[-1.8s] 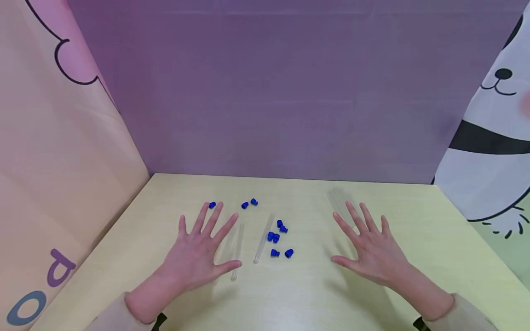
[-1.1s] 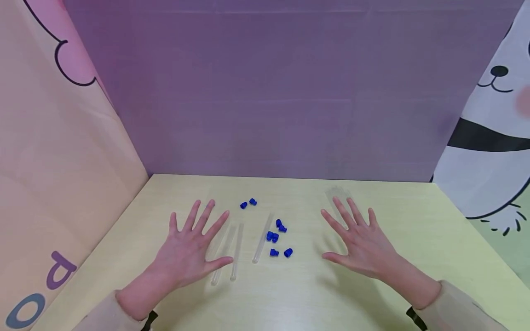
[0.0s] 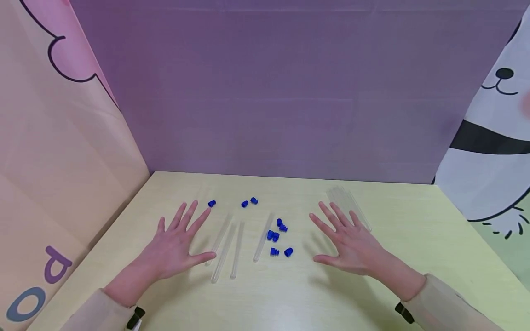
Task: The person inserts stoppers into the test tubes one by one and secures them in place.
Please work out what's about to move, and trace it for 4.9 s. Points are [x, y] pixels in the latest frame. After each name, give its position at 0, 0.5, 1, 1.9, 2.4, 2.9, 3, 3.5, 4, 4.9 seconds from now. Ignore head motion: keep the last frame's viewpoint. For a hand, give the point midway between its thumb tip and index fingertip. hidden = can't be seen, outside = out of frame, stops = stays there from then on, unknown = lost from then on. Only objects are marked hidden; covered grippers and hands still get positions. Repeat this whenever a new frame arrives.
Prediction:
blue stopper: [288, 252] [288, 252] [288, 252] [288, 252] [288, 252] [290, 252] [291, 251] [301, 252] [313, 247] [327, 248]
right hand: [303, 234] [296, 234] [290, 240] [284, 250] [279, 252] [279, 256] [279, 256] [289, 254] [301, 250] [316, 250]

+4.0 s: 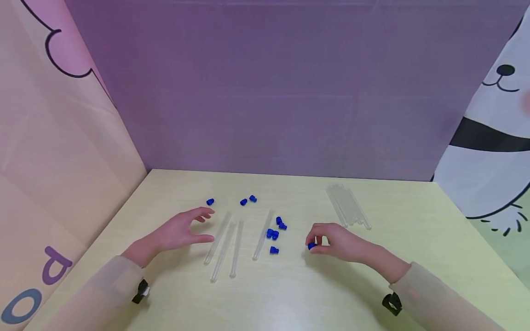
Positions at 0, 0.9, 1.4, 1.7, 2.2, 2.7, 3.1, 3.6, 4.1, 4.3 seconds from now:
blue stopper: [312, 246] [326, 246] [331, 246] [333, 245] [337, 239] [337, 225] [332, 221] [325, 214] [315, 210] [311, 211]
clear test tube: [217, 238] [217, 238] [212, 235] [210, 231] [211, 227] [217, 224] [228, 225] [240, 227] [247, 227] [250, 227]
left hand: [209, 224] [217, 228] [213, 227] [211, 225] [209, 223] [214, 222] [227, 227] [239, 229] [245, 230] [248, 230]
right hand: [300, 248] [315, 248] [318, 248] [320, 247] [326, 241] [325, 226] [321, 223] [316, 216] [307, 211] [303, 213]

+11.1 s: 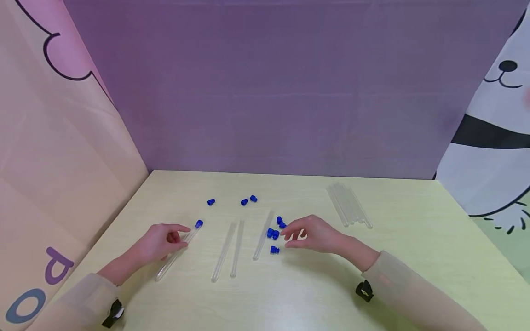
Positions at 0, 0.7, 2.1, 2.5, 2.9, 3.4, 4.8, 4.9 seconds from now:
blue stopper: [275, 250] [275, 250] [282, 245] [292, 242] [300, 243] [306, 243] [319, 245] [321, 244]
clear test tube: [224, 252] [224, 252] [224, 252] [224, 252] [224, 252] [224, 252] [215, 247] [214, 247]
left hand: [184, 237] [183, 236] [202, 241] [212, 243] [218, 241] [223, 236] [218, 238] [218, 238]
right hand: [277, 240] [268, 247] [274, 246] [283, 243] [290, 244] [297, 244] [309, 246] [311, 245]

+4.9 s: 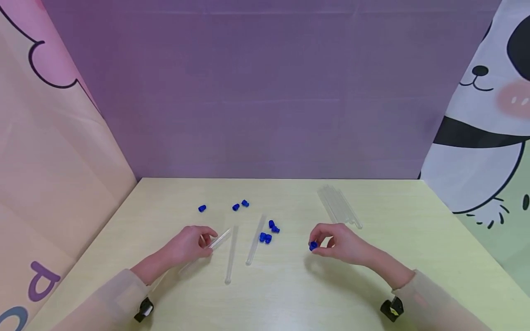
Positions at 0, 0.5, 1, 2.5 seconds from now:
blue stopper: [313, 246] [319, 238] [321, 230] [299, 218]
clear test tube: [206, 250] [209, 240] [222, 236] [248, 234]
left hand: [210, 244] [210, 236] [225, 234] [251, 233]
right hand: [303, 247] [308, 239] [310, 232] [290, 220]

